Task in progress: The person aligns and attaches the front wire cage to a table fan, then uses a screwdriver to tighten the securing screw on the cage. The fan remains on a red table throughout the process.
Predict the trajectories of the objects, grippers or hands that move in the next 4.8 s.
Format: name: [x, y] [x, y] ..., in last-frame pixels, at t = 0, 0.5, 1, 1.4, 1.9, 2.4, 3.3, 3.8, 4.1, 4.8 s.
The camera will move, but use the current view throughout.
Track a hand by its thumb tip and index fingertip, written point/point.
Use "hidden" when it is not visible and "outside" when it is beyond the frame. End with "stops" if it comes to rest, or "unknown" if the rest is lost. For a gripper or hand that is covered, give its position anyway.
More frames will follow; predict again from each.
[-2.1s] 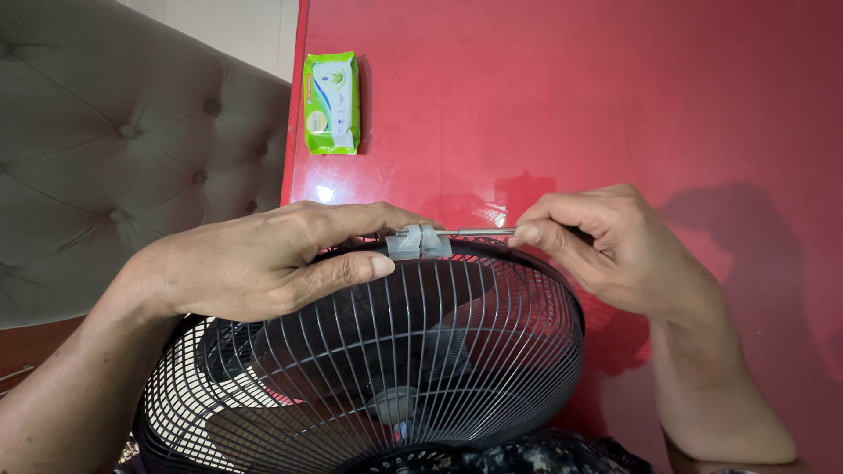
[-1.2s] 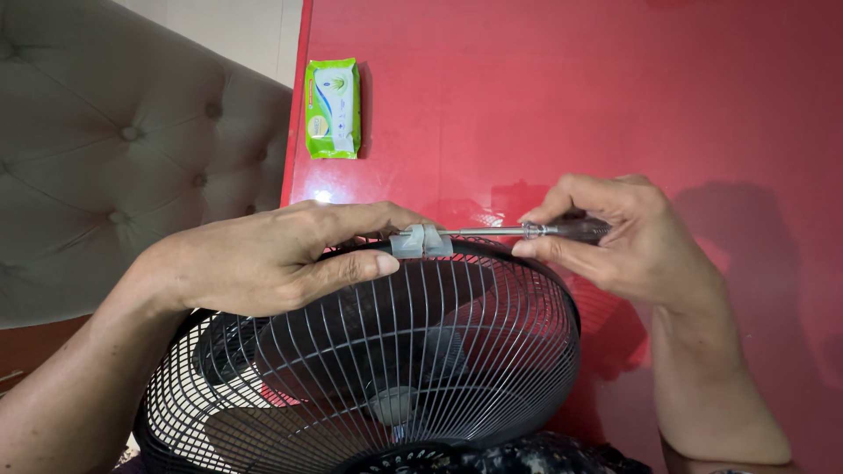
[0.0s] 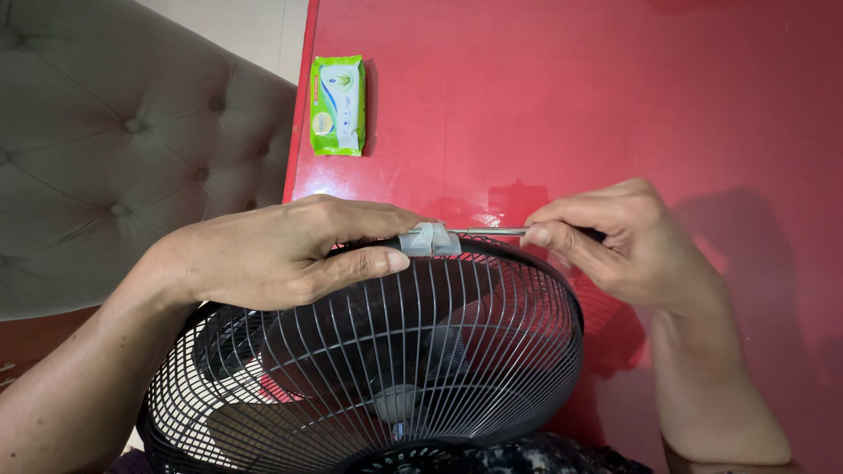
screwdriver with clear handle: [529, 232] [525, 232] [525, 243] [517, 238] [515, 243] [512, 253] [497, 250] [510, 274] [512, 265] [490, 266]
black front wire fan cage: [375, 379] [373, 379] [369, 380] [368, 383] [363, 382] stops
black table fan body with blades: [394, 400] [392, 403] [388, 405] stops
left hand: [396, 267]/[428, 237] [399, 264]/[430, 233] [399, 266]/[429, 235] [403, 260]/[428, 234] [405, 258]/[428, 234] [400, 260]/[424, 231] [394, 252]/[424, 225] [401, 255]/[426, 223] [407, 242]/[425, 208] [404, 242]/[424, 208]
right hand: [538, 232]/[528, 230] [527, 238]/[524, 228] [530, 252]/[535, 234] [530, 232]/[525, 232] [527, 232]/[524, 217] [537, 255]/[534, 230] [519, 221]/[514, 204] [529, 206]/[558, 251] [525, 196]/[547, 243] [510, 209]/[513, 210]

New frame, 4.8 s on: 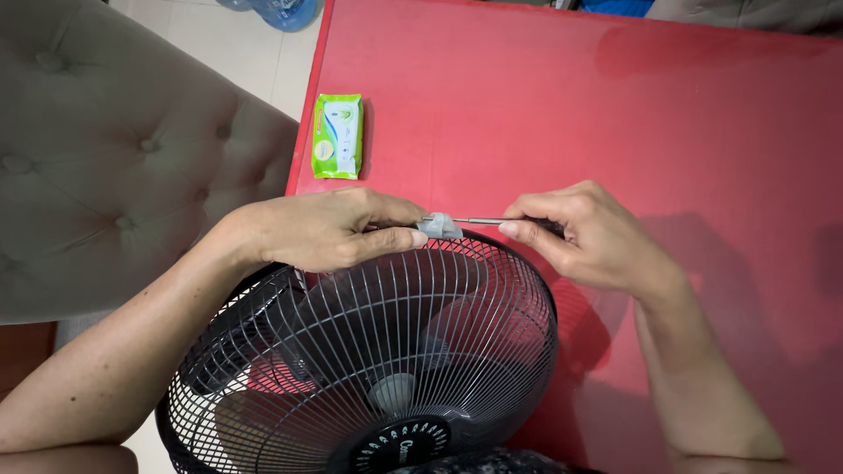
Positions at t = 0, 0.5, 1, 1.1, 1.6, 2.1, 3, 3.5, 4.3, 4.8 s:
screwdriver with clear handle: [511, 221] [560, 207] [559, 258] stops
black front wire fan cage: [371, 367] [376, 372] [368, 426] [376, 383] [384, 325] [373, 378] [361, 343] [359, 340] [379, 336] [358, 334]
black table fan body with blades: [394, 392] [400, 412] outside outside outside outside outside outside outside outside
left hand: [425, 243]/[435, 226] [416, 225]/[420, 201] [410, 223]/[414, 215] [411, 223]/[415, 215] [194, 244]/[184, 169] [174, 401]/[143, 347] [158, 362]/[132, 331] [156, 359]/[146, 328] [157, 368]/[128, 343] [233, 418]/[132, 394]
right hand: [506, 230]/[507, 233] [554, 207]/[557, 201] [569, 271]/[545, 263] [567, 282]/[545, 269] [557, 250]/[539, 237] [552, 244]/[544, 220] [547, 212]/[535, 196] [542, 210]/[533, 195] [554, 198]/[541, 192] [545, 194]/[522, 194]

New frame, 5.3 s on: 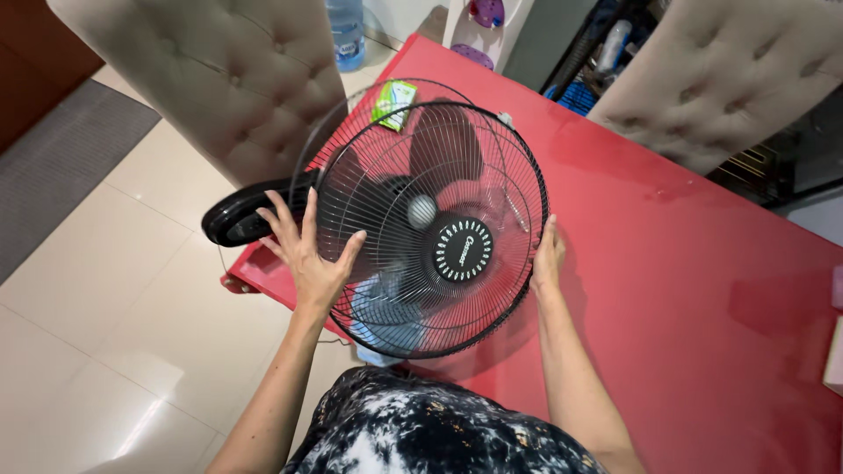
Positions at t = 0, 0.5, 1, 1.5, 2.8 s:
black front wire fan cage: [441, 237] [512, 257] [536, 293] stops
left hand: [368, 238]/[312, 190] [454, 272]/[391, 219] [480, 326]/[427, 257] [474, 334]/[427, 268] [480, 279]/[457, 231]
right hand: [556, 220]/[536, 225] [626, 237]/[609, 244] [640, 263]/[642, 277] [632, 260]/[638, 271] [627, 241]/[633, 237]

